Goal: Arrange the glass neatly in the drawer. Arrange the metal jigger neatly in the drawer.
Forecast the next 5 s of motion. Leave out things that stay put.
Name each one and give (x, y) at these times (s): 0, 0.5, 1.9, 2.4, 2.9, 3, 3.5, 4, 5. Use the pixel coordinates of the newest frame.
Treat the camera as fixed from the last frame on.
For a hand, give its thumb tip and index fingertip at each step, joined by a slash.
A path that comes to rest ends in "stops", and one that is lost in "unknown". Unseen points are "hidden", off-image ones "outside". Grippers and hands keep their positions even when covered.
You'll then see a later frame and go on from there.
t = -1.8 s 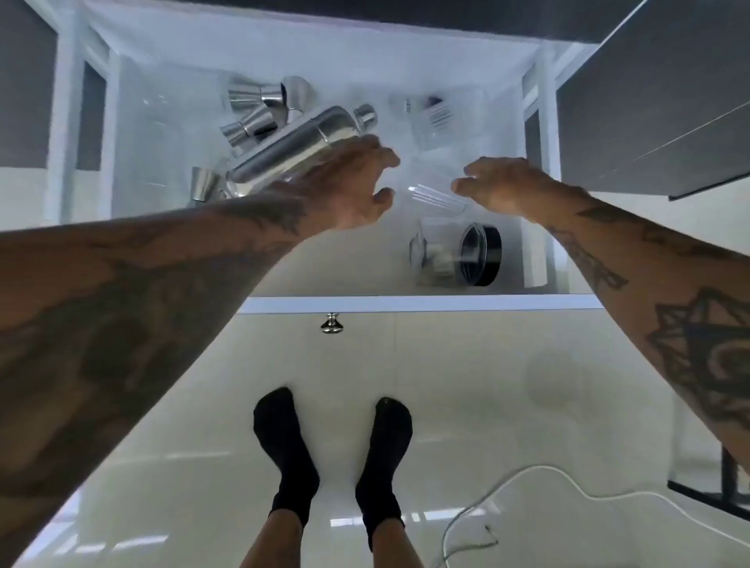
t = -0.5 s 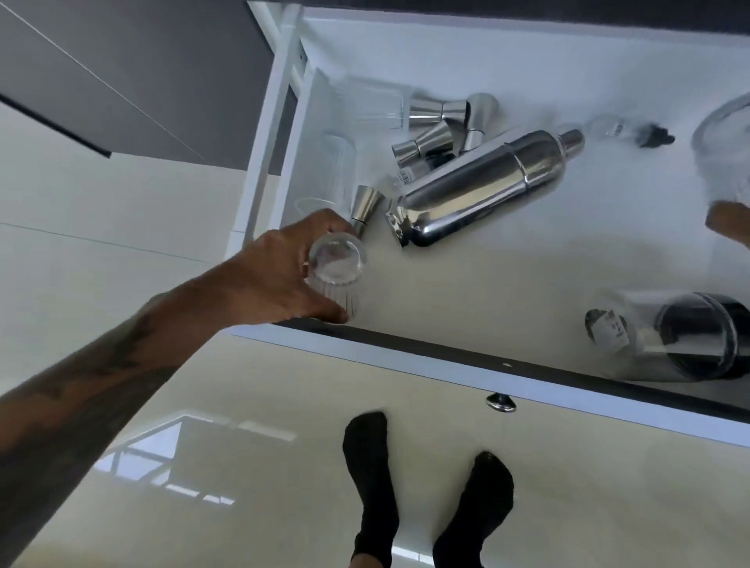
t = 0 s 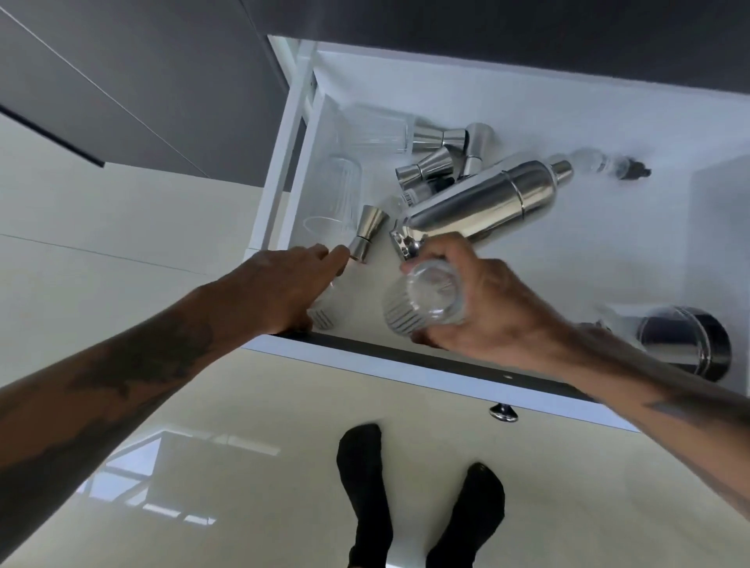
ribbed clear glass: (422, 297) (379, 309) stops
ribbed clear glass: (333, 197) (341, 187) (347, 221) (343, 237) (341, 234) (339, 233) (330, 232) stops
ribbed clear glass: (379, 130) (379, 130) (379, 130) (379, 130) (365, 147) (365, 146) (401, 231) (394, 247) (391, 247)
metal jigger: (367, 232) (367, 232) (411, 252) (469, 248) (454, 237) (454, 237) hidden hidden (492, 315)
metal jigger: (424, 169) (424, 169) (424, 169) (424, 169) (424, 169) (424, 169) (424, 169) (424, 169) (464, 167)
left hand: (306, 328)/(334, 272) (324, 198)/(325, 171) (360, 261)/(350, 194) (351, 271)/(352, 213) (356, 267)/(343, 202) (354, 266)/(338, 197) (353, 276)/(327, 194) (357, 286)/(324, 197) (447, 185)/(473, 136)
right hand: (412, 343)/(417, 259) (394, 342)/(366, 279) (417, 264)/(407, 235) (483, 265)/(488, 233) (389, 164)/(393, 115) (380, 166)/(384, 117) (408, 264)/(395, 201) (407, 286)/(377, 214) (485, 326)/(488, 296)

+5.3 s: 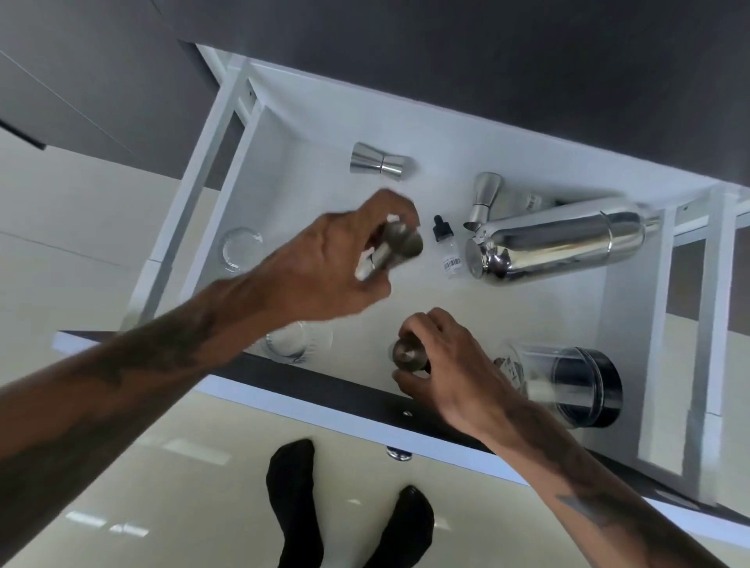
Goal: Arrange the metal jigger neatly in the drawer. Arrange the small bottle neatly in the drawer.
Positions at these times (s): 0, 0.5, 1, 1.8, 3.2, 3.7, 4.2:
metal jigger: (410, 354) (406, 370) (413, 389) (407, 387) stops
metal jigger: (393, 247) (371, 368) (381, 378) (370, 377) stops
metal jigger: (379, 162) (379, 162) (379, 162) (371, 148) hidden (343, 370) (343, 370)
metal jigger: (483, 200) (483, 200) (483, 200) (456, 184) (446, 398) stops
small dropper bottle with black cap: (446, 246) (446, 246) (446, 246) (446, 246) (446, 246) (450, 254) (400, 289)
left hand: (392, 275)/(415, 214) (371, 363)/(403, 346) (340, 365)/(360, 357) (354, 169)/(352, 131) (417, 380)/(438, 352) (463, 237)/(447, 227) (397, 308)/(417, 287)
right hand: (393, 373)/(401, 339) (404, 393)/(399, 348) (417, 386)/(378, 343) (462, 208)/(468, 158) (448, 380)/(439, 331) (523, 203)/(534, 195) (511, 204)/(516, 204)

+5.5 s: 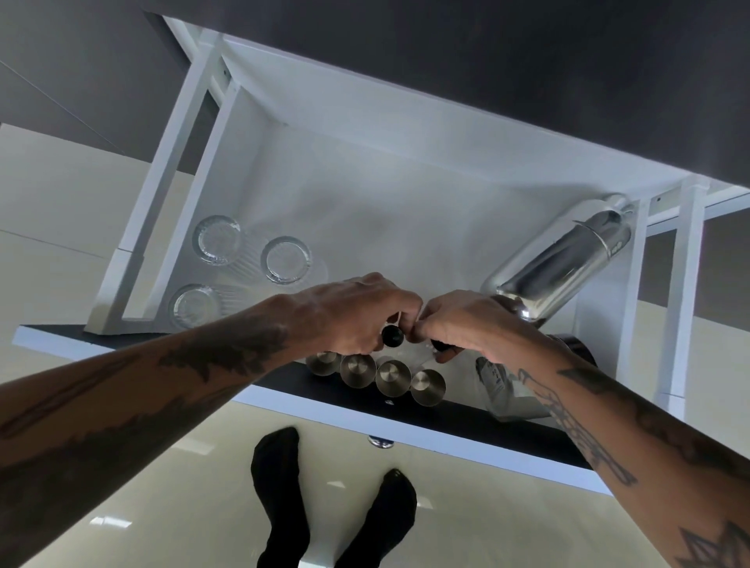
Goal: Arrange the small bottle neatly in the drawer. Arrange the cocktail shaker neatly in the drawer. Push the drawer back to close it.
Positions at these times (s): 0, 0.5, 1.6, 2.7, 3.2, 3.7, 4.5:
small dropper bottle with black cap: (393, 334) (408, 333) (396, 355) stops
small dropper bottle with black cap: (441, 343) (447, 330) (415, 360) stops
steel cocktail shaker: (560, 260) (560, 260) (560, 260) (560, 260) (564, 272) (574, 317) (593, 352)
clear jar with black lid: (533, 377) (533, 377) (533, 377) (506, 386) (500, 383) stops
left hand: (383, 340)/(410, 332) (394, 341)/(422, 330) (379, 292)/(410, 290) (470, 346)/(470, 356) (557, 303)/(516, 276) (565, 354)/(523, 326) (344, 350)/(346, 329)
right hand: (406, 335)/(415, 332) (434, 327)/(428, 321) (504, 305)/(480, 289) (505, 396)/(508, 331) (539, 250)/(543, 268) (547, 341)/(589, 298) (562, 399)/(595, 409)

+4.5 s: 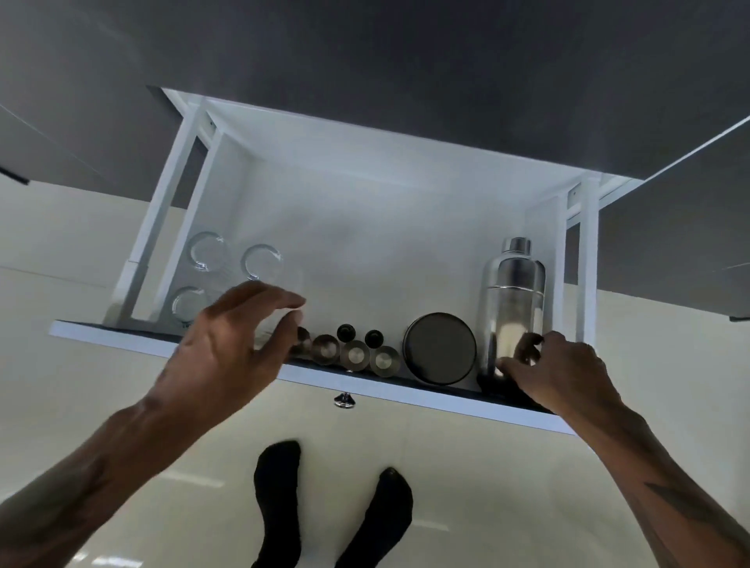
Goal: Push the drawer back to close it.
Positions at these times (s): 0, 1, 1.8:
steel cocktail shaker: (512, 314) (493, 332) (493, 332)
white drawer with dark front: (369, 258) (369, 262) (386, 176)
left hand: (299, 315)/(302, 302) (255, 404)/(237, 339) (282, 250)/(284, 182)
right hand: (499, 360)/(528, 367) (382, 419)/(421, 366) (397, 261)/(452, 208)

